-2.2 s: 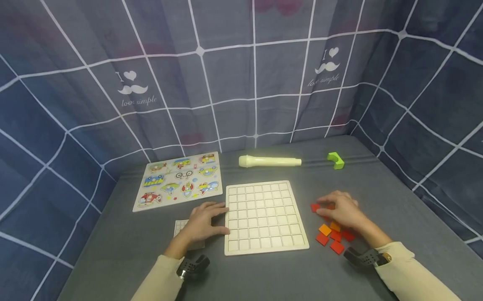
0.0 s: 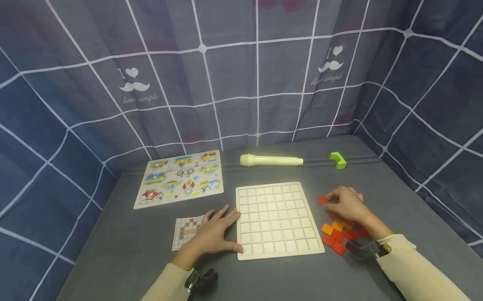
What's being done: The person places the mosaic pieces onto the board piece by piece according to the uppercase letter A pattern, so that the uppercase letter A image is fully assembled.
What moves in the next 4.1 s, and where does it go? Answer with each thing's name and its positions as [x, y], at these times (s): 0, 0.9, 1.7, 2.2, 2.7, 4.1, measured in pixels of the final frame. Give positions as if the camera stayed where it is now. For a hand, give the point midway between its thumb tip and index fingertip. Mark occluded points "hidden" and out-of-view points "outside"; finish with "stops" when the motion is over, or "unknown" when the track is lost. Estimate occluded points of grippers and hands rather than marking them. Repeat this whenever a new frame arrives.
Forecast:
red square mosaic tile: [323, 201] [280, 188] [269, 190] stops
right hand: [325, 205] [280, 190] [269, 190] stops

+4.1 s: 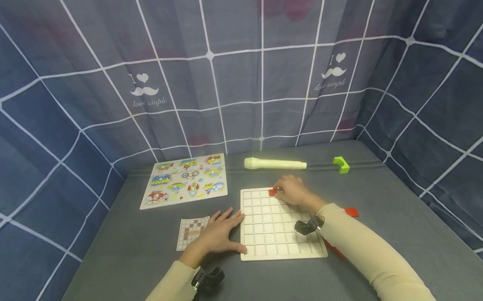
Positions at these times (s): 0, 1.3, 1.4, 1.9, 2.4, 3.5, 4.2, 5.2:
red square mosaic tile: hidden hidden hidden [353, 213] [353, 213] [354, 213] [355, 213] [325, 199]
right hand: [272, 194] [269, 193] [269, 190] [339, 193] [353, 214] [357, 217] [359, 218] [328, 203]

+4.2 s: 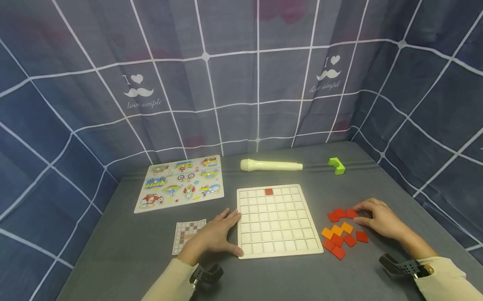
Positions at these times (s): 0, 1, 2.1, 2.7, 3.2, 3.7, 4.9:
red square mosaic tile: [351, 213] [322, 200] [277, 199] [263, 199] stops
right hand: [355, 218] [324, 204] [279, 201] [264, 200] stops

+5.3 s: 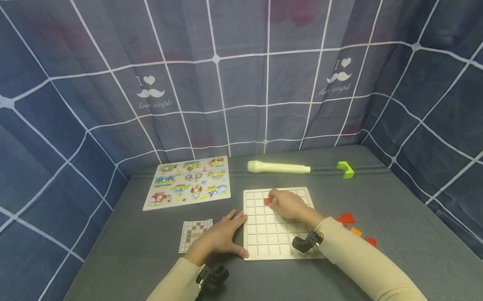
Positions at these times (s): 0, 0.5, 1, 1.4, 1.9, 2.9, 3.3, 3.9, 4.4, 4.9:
red square mosaic tile: [348, 217] [348, 217] [348, 217] [348, 217] [348, 218] [350, 215] [340, 211] [322, 208] [306, 205] [292, 203]
right hand: [267, 203] [267, 202] [334, 203] [348, 218] [348, 222] [351, 221] [343, 216] [324, 211] [309, 208] [295, 205]

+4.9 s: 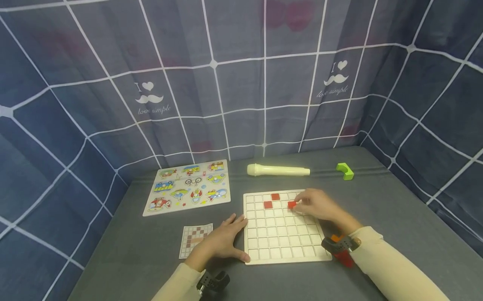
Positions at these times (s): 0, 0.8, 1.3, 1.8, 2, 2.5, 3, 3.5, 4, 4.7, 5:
right hand: [295, 208] [288, 204] [288, 204] [288, 205] [288, 205] [288, 205] [287, 205] [313, 203] [359, 228] [362, 238] [362, 239]

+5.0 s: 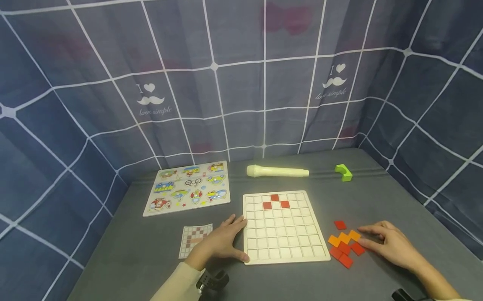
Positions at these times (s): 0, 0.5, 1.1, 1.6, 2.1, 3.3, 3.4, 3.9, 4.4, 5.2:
red square mosaic tile: hidden hidden [370, 243] [370, 243] [370, 245] [324, 222] [314, 221] [275, 216] [261, 215] [259, 214]
right hand: [360, 239] [362, 241] [364, 245] [365, 245] [367, 248] [322, 224] [313, 223] [274, 218] [261, 218] [259, 217]

